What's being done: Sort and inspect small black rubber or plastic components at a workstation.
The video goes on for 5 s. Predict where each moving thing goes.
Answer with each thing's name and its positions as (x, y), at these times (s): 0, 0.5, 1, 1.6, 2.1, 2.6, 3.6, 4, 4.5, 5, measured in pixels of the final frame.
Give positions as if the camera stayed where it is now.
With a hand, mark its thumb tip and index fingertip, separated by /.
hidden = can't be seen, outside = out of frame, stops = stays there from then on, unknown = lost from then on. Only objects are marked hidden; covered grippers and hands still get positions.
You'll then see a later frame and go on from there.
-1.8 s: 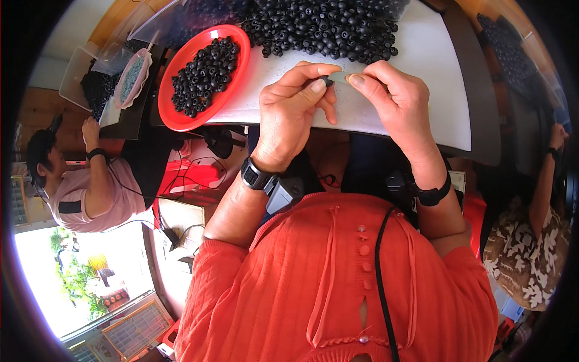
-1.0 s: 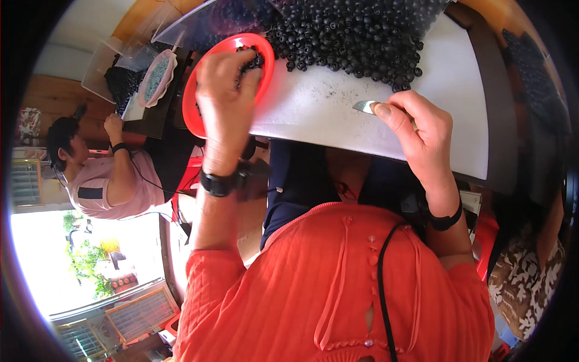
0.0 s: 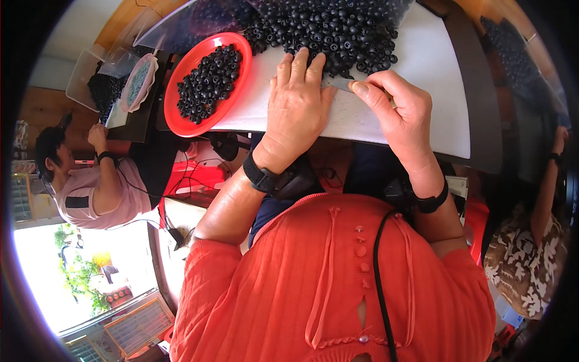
small black rubber cap: hidden (294, 81) (292, 82) (315, 88) (324, 86) (324, 89) (321, 89) (252, 72) hidden hidden
small black rubber cap: hidden hidden hidden hidden hidden hidden hidden hidden (306, 79) (300, 94)
left hand: (328, 91)/(319, 55) (282, 98)/(280, 85) (290, 85)/(290, 78) (313, 95)/(318, 83) (317, 87)/(327, 75) (318, 90)/(331, 74) (316, 93)/(330, 79) (249, 79)/(254, 61) (303, 87)/(302, 74) (299, 98)/(298, 90)

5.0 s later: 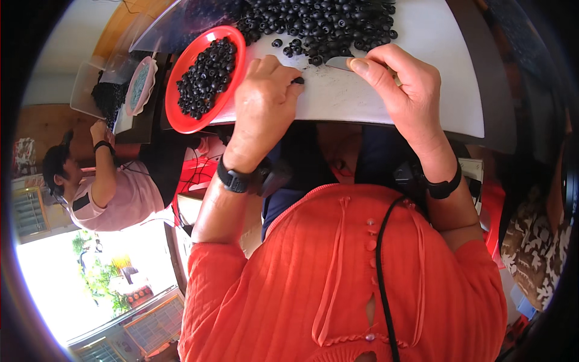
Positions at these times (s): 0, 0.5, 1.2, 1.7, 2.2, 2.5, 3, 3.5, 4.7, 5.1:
small metal trimming knife: (342, 62) (336, 69) (337, 70) (338, 66) (336, 69) (338, 75) (334, 68) (352, 71) (340, 70) (341, 69)
small black rubber cap: (298, 81) (311, 76) (324, 79) (319, 72) (319, 75) (318, 73) (317, 74) (243, 59) hidden hidden
left hand: (297, 85)/(296, 77) (308, 82)/(310, 72) (316, 80)/(326, 64) (312, 76)/(325, 58) (315, 77)/(328, 60) (310, 74)/(323, 58) (312, 75)/(325, 59) (245, 66)/(248, 48) (284, 91)/(285, 76) (284, 102)/(279, 85)

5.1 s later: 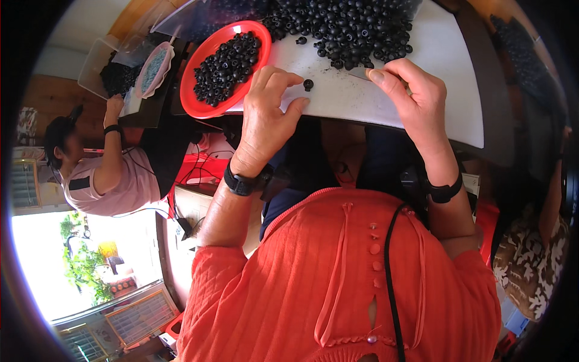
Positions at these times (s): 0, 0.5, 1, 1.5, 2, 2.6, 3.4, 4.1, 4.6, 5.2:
small black rubber cap: (308, 84) (309, 80) (344, 80) (343, 74) (343, 73) (343, 76) (343, 76) (344, 79) (291, 53) hidden
left hand: (302, 99)/(300, 82) (300, 83)/(303, 81) (337, 79)/(345, 70) (336, 76)/(345, 65) (335, 74)/(347, 62) (338, 78)/(352, 63) (338, 78)/(351, 62) (339, 79)/(351, 65) (287, 62)/(292, 45) (303, 46)/(301, 38)

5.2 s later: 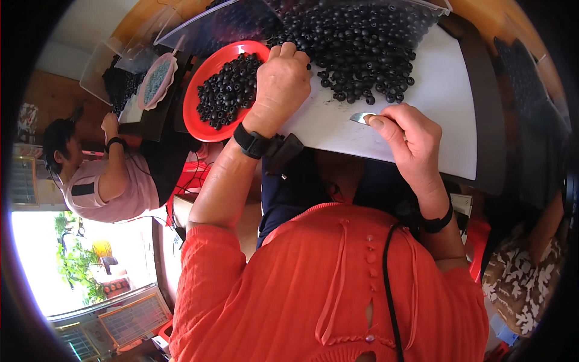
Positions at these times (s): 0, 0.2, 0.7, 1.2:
small metal trimming knife: (364, 118) (360, 119) (358, 113) (356, 108)
small black rubber cap: (308, 66) (312, 77) (325, 110) (344, 112)
left hand: (306, 70)/(304, 62) (302, 68)/(301, 65) (328, 118)/(327, 111) (338, 117)/(345, 108)

